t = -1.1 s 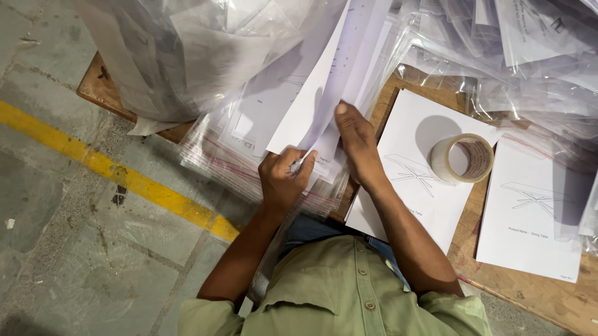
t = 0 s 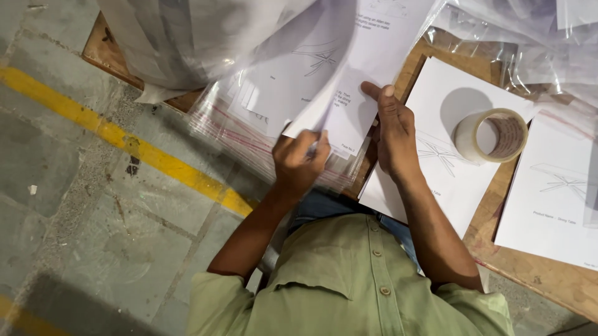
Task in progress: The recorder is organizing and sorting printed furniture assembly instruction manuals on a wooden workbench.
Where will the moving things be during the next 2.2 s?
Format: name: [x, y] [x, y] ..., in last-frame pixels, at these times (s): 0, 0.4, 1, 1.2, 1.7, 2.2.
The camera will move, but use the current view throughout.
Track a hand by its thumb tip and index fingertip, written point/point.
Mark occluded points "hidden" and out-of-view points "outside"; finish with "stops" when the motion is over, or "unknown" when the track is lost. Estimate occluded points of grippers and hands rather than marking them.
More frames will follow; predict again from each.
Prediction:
set of white instruction sheets: [360, 70] [365, 76] [340, 68] [335, 69] [411, 188] [495, 191]
left hand: [320, 134]/[315, 142] [338, 150]/[333, 139] [328, 136]/[337, 129] [335, 146]/[339, 144] [376, 139]/[327, 65] [396, 155]/[399, 148]
right hand: [391, 91]/[363, 90] [363, 105]/[360, 123] [374, 102]/[359, 108] [368, 104]/[357, 108] [555, 205]/[539, 183] [547, 217]/[586, 204]

